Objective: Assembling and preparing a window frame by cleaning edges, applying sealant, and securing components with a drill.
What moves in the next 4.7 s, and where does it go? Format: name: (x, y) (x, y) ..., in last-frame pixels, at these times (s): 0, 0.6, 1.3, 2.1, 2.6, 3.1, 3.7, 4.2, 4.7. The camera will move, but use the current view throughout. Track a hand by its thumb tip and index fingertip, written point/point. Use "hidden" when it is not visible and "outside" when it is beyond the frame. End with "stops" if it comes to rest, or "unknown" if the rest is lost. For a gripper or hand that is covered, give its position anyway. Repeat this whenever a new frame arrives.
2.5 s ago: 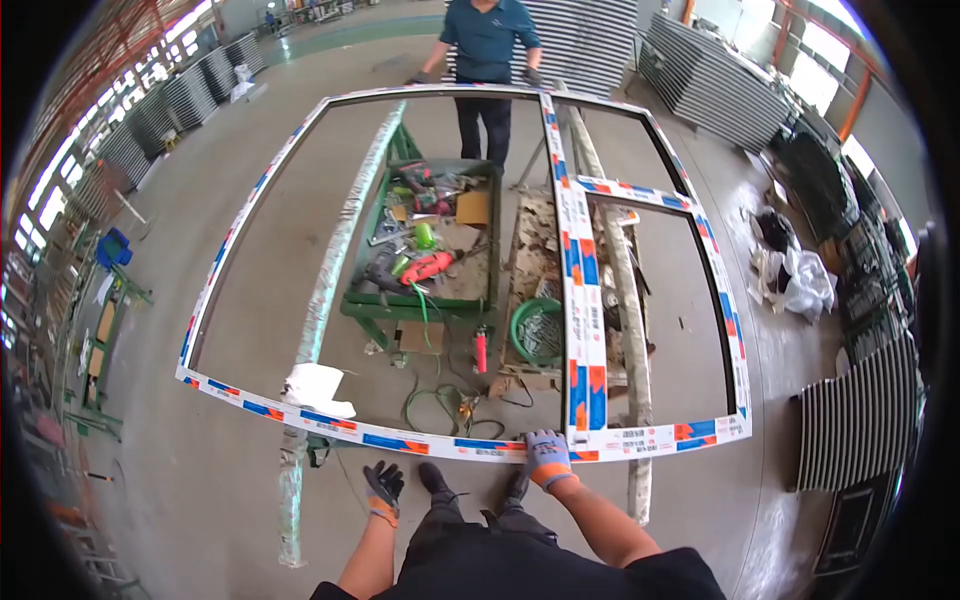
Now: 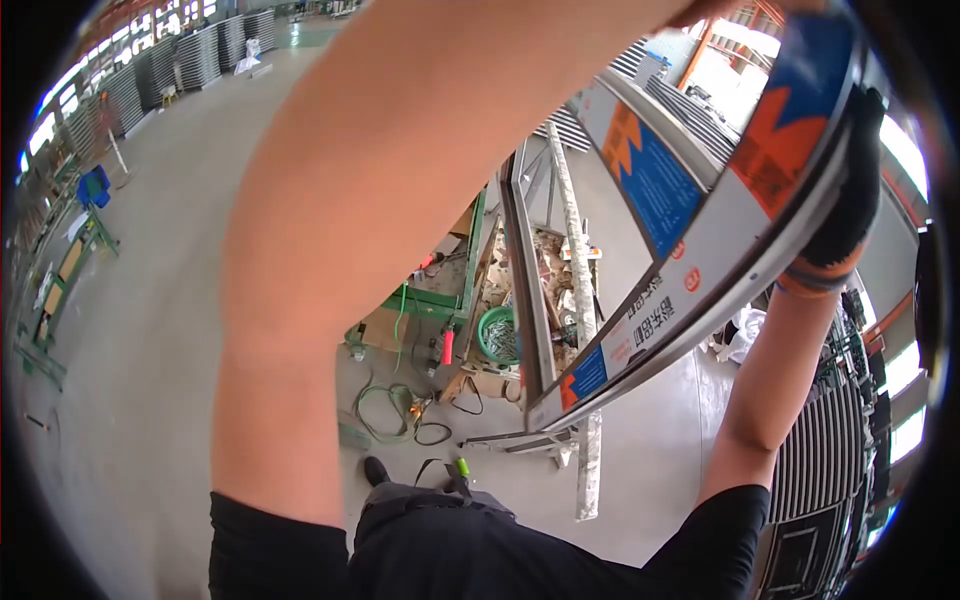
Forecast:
window frame with printed protective tape: (645, 187) (612, 199) (470, 269) (474, 268) (464, 288) (462, 322) (456, 309) (446, 311) (456, 312)
strip of printed protective tape: hidden hidden (256, 254) (273, 265) (260, 284) (262, 286) (259, 310) (260, 273) (278, 253)
left hand: (607, 8)/outside (466, 449)/(455, 410) (311, 428)/(314, 406) (318, 433)/(319, 421) (313, 439)/(317, 415) (320, 431)/(329, 412) (336, 432)/(339, 423) (328, 448)/(328, 414) (301, 393)/(295, 374)
right hand: (851, 128)/(817, 68) (857, 352)/(844, 313) (571, 467)/(549, 449) (548, 473)/(530, 460) (559, 484)/(537, 485) (525, 444)/(528, 443) (529, 443)/(531, 441) (510, 440)/(515, 443) (496, 443)/(499, 445)

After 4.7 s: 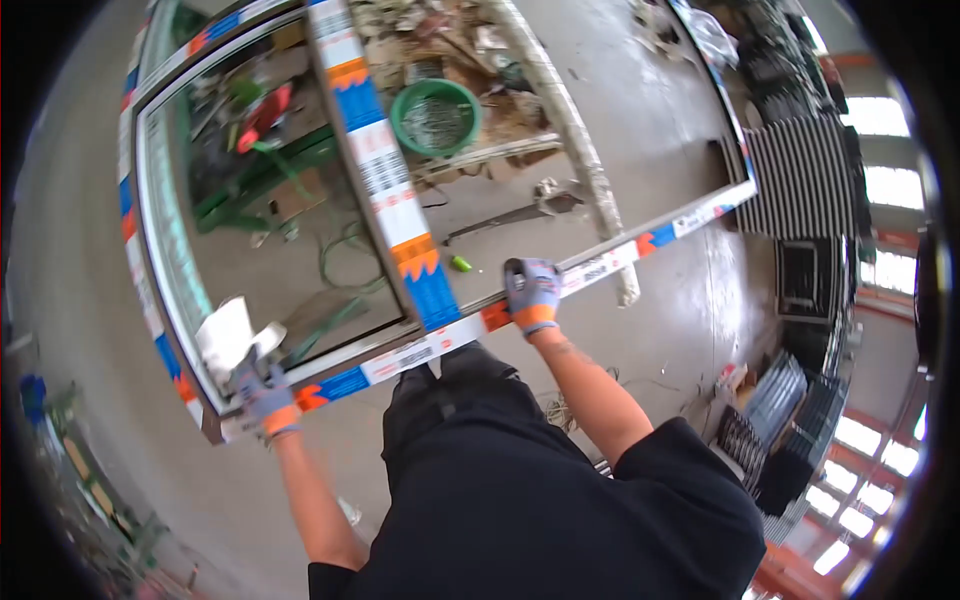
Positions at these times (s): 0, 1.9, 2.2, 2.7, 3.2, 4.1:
window frame with printed protective tape: (372, 135) (361, 87) stops
white wiping cloth: (258, 342) (434, 303) (452, 313) (426, 239) (376, 187) (402, 319)
strip of printed protective tape: (135, 255) (147, 295) (154, 266) (154, 275) (146, 293) (159, 287)
left hand: (274, 362)/(253, 350) (229, 429)/(222, 421) (186, 415)/(189, 406) (189, 421)/(192, 417) (185, 424)/(186, 423) (184, 411)/(189, 405)
right hand: (510, 271)/(514, 269) (421, 355)/(416, 332) (451, 353)/(441, 332) (432, 272)/(421, 251) (401, 223)/(395, 200) (420, 340)/(414, 326)

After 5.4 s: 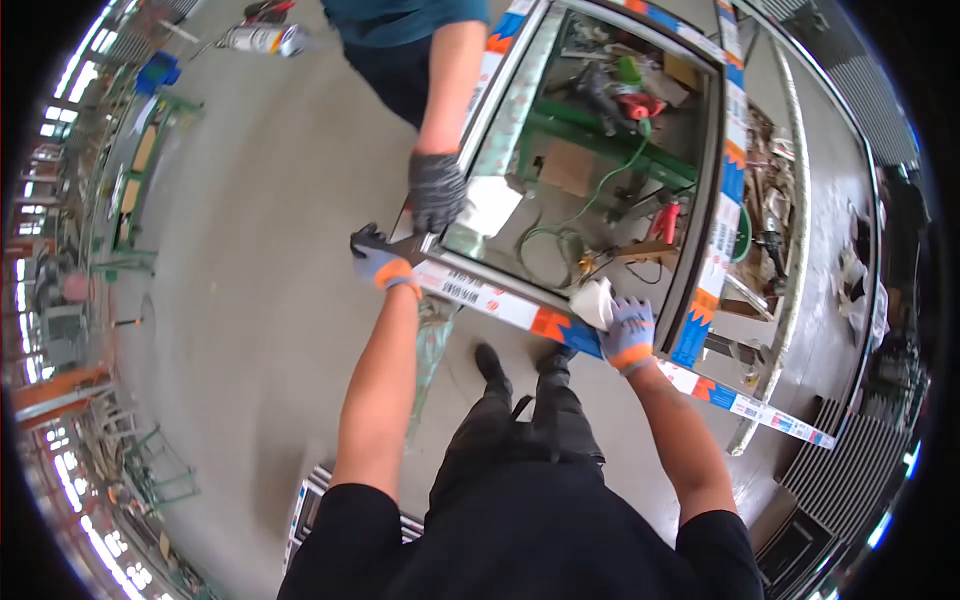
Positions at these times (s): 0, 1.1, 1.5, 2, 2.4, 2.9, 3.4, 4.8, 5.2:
white wiping cloth: (593, 303) (643, 308) (633, 312) (633, 315) (640, 312) stops
strip of printed protective tape: (483, 82) (421, 197) (471, 84) (499, 35) (436, 148) (412, 208) (428, 165) (420, 6) (456, 94)
left hand: (354, 236)/(368, 226) (364, 240)/(379, 234) (352, 243)/(366, 238) (357, 243)/(371, 238) (387, 262)/(380, 242) (404, 241)/(389, 223) (407, 192)/(399, 186) (311, 93)/(293, 95) (392, 232)/(386, 230)
right hand: (597, 330)/(606, 312) (645, 332)/(654, 319) (636, 337)/(646, 327) (639, 338)/(647, 327) (645, 332)/(653, 322) (642, 335)/(650, 324) stops

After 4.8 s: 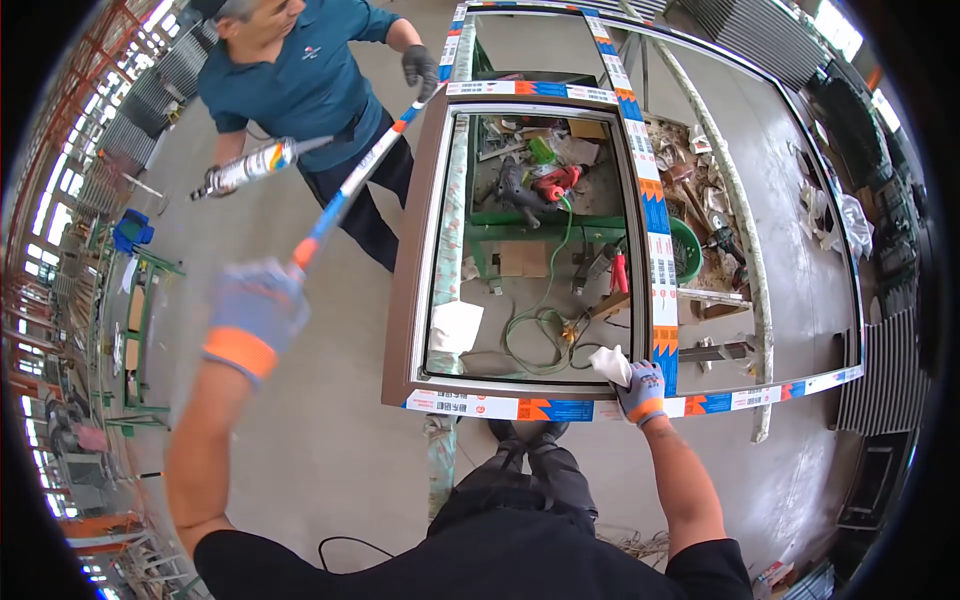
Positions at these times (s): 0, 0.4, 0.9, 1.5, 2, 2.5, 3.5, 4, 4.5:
white wiping cloth: (610, 363) (616, 364) (620, 366) (619, 365) (619, 366) (617, 369) (649, 351) (648, 186) (626, 92)
strip of printed protective tape: (357, 177) (411, 233) (417, 240) (417, 236) (416, 220) (422, 197) (417, 204) (404, 204) (389, 217)
left hand: (299, 283)/(286, 285) (391, 365)/(386, 363) (407, 376)/(392, 370) (427, 351)/(416, 317) (452, 293)/(442, 260) (437, 266)/(419, 234) (399, 308)/(383, 290) (382, 333)/(365, 313) (372, 351)/(358, 336)
right hand: (618, 382)/(626, 375) (623, 382)/(629, 374) (627, 383)/(632, 377) (629, 384)/(633, 377) (629, 384)/(633, 377) (622, 388)/(631, 383) (644, 367)/(656, 359) (648, 202)/(654, 192) (622, 100)/(629, 100)

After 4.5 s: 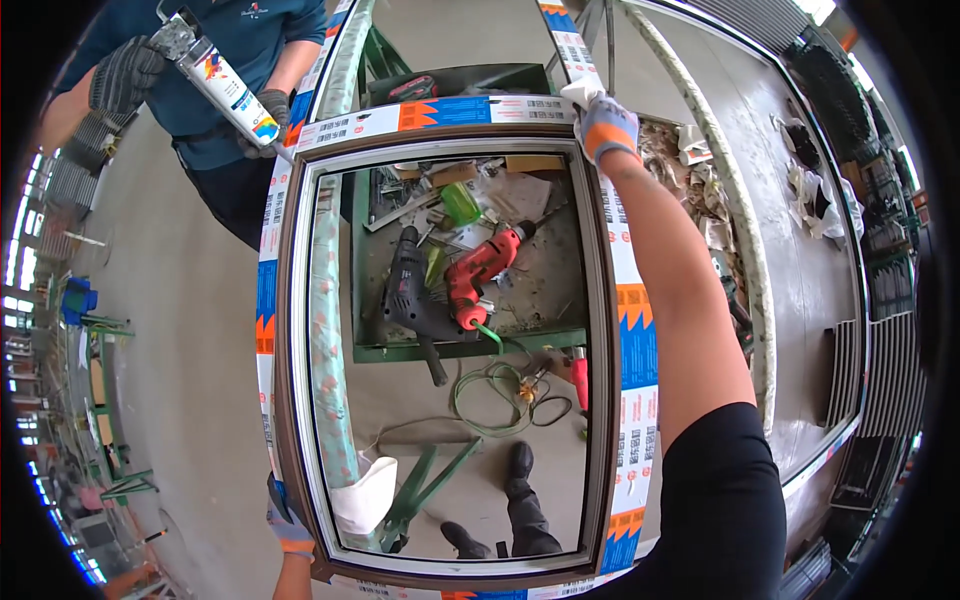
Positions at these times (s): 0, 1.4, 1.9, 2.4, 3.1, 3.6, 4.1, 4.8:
white wiping cloth: (582, 93) (642, 358) (638, 462) (648, 447) (648, 450) (649, 453) (650, 445) (654, 446)
strip of printed protective tape: (266, 330) (292, 339) (304, 342) (296, 346) (295, 342) (297, 350) (295, 356) (297, 368)
left hand: (286, 506)/(268, 489) (301, 485)/(286, 469) (304, 473)/(285, 452) (298, 475)/(280, 455) stops
right hand: (576, 109)/(587, 105) (642, 389)/(657, 377) (630, 488)/(649, 479) (640, 475)/(662, 462) (641, 474)/(659, 460) (640, 476)/(658, 463) (642, 471)/(661, 459) (643, 471)/(665, 458)

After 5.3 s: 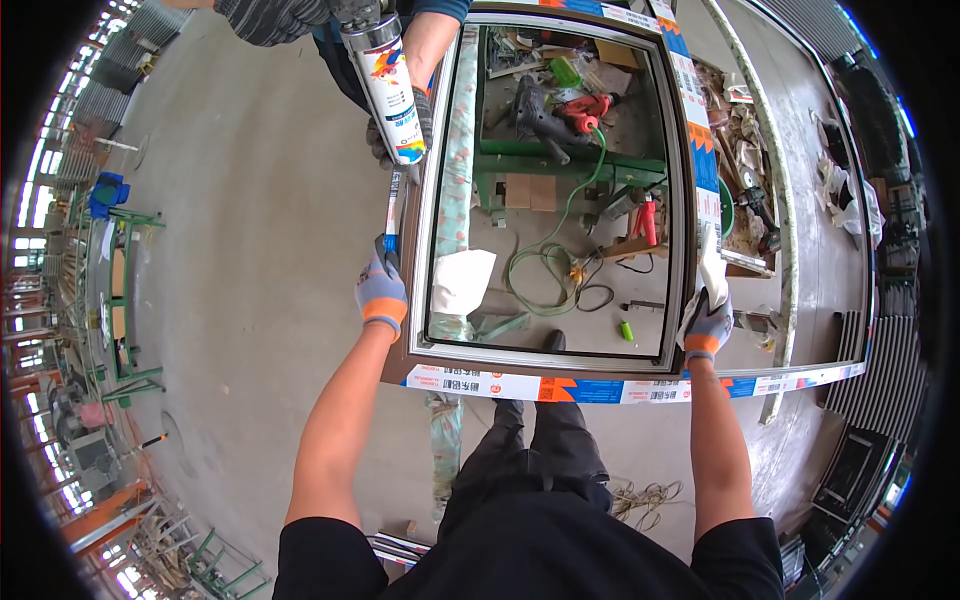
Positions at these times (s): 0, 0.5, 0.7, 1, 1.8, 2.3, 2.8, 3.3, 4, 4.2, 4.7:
strip of printed protective tape: (394, 195) (395, 216) (393, 224) (388, 242) (388, 275) (379, 302) (381, 315) (379, 353) stops
left hand: (387, 261)/(375, 247) (386, 261)/(376, 246) (386, 261)/(380, 251) (386, 258)/(382, 251) (386, 267)/(386, 260) (365, 323)/(373, 315) (367, 328)/(372, 321) (355, 408)/(361, 402) (399, 437)/(404, 436) (400, 433)/(405, 432) (373, 406)/(377, 400)

